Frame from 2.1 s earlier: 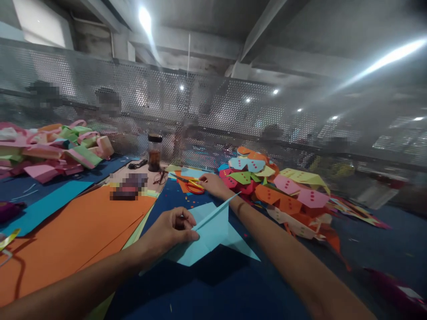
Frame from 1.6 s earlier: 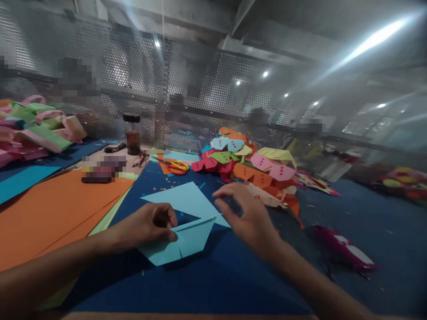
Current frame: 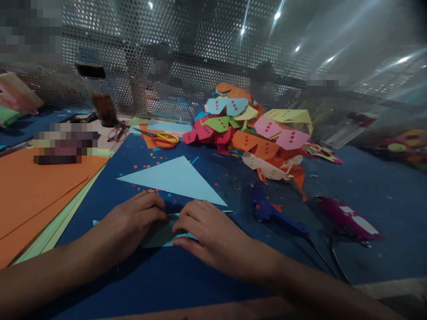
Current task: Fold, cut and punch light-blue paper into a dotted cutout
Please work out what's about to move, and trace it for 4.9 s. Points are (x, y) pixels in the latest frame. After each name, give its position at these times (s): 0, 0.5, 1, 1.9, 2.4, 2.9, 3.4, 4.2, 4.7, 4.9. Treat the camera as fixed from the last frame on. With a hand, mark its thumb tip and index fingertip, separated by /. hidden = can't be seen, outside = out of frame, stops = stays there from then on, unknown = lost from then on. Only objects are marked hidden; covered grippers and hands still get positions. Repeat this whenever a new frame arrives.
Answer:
left hand: (156, 214)/(167, 225) (154, 217)/(166, 230) (164, 241)/(168, 236) (168, 228)/(169, 234) (166, 222)/(170, 233) (168, 222)/(168, 231) (168, 219)/(167, 229) (161, 225)/(169, 230) (161, 227)/(170, 234) (162, 227)/(169, 234)
right hand: (175, 243)/(175, 233) (174, 248)/(178, 236) (173, 247)/(180, 238) (173, 241)/(179, 236) (178, 234)/(181, 237) (179, 227)/(180, 232) (183, 230)/(187, 237) (183, 233)/(186, 238) (182, 232)/(185, 238) (180, 231)/(184, 235)

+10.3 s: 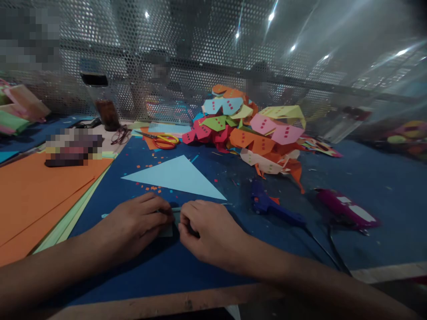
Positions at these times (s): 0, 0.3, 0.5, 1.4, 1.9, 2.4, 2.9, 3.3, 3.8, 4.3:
right hand: (185, 225)/(187, 229) (184, 224)/(187, 228) (184, 224)/(187, 228) (184, 223)/(187, 228) (184, 223)/(186, 228) (182, 223)/(186, 228) (183, 224)/(188, 228) (180, 224)/(174, 222) (179, 227)/(177, 228) (185, 235)/(185, 238)

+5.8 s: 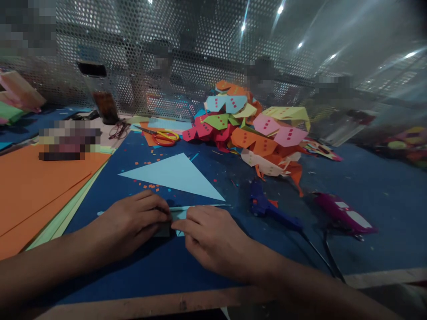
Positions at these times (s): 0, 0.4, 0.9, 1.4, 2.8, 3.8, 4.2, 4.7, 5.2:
folded light-blue paper with rolled edge: (171, 221) (172, 223) (171, 224) (169, 223) (172, 227) (169, 229) stops
left hand: (162, 219)/(170, 228) (161, 218)/(170, 226) (160, 218)/(170, 217) (159, 219)/(168, 218) (164, 231)/(162, 237) (159, 226)/(153, 241) (158, 225)/(152, 241) (159, 226)/(153, 240) (156, 228)/(157, 237)
right hand: (187, 232)/(172, 228) (185, 233)/(171, 224) (184, 231)/(173, 224) (186, 235)/(181, 237) (183, 218)/(177, 215) (173, 219)/(168, 221) (174, 222)/(169, 224) (173, 221)/(169, 224) (170, 222)/(167, 222)

